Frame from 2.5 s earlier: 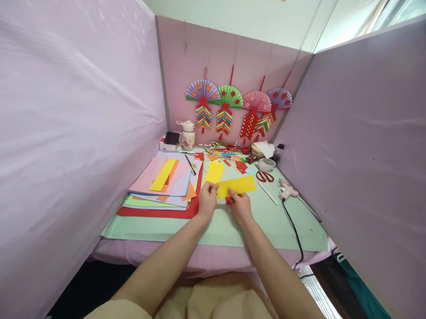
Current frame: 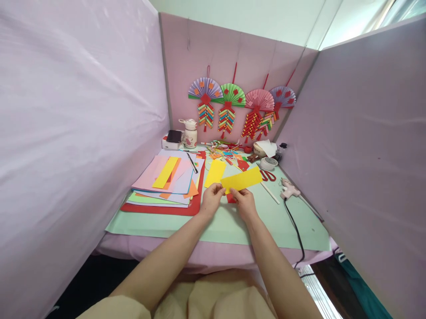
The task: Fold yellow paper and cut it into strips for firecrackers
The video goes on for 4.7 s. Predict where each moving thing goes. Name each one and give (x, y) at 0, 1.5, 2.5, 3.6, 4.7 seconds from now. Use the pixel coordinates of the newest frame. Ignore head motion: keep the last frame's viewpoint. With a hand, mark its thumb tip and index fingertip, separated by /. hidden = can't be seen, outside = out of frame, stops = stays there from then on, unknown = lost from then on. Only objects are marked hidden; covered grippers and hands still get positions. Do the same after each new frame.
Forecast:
yellow paper strip: (242, 180) (232, 175) (230, 176) stops

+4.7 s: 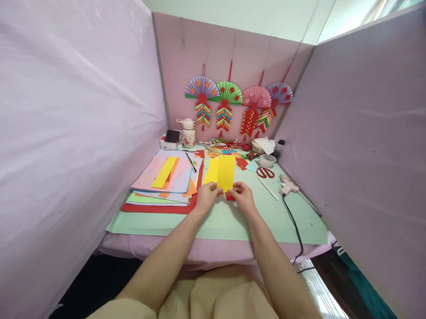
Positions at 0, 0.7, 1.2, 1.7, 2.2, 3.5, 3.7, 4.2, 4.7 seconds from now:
yellow paper strip: (226, 174) (222, 177) (228, 181) (230, 182) (234, 184) (237, 190) stops
left hand: (222, 190)/(221, 189) (222, 187)/(221, 189) (228, 194)/(224, 196) (224, 190)/(223, 189) (225, 188)/(227, 189) (232, 193)/(230, 198) (233, 191)/(228, 199) (231, 192)/(229, 189) (231, 193)/(229, 187)
right hand: (228, 190)/(232, 187) (227, 189)/(227, 188) (233, 185)/(231, 189) (234, 185)/(234, 190) (237, 188)/(235, 188) (242, 194)/(240, 198) stops

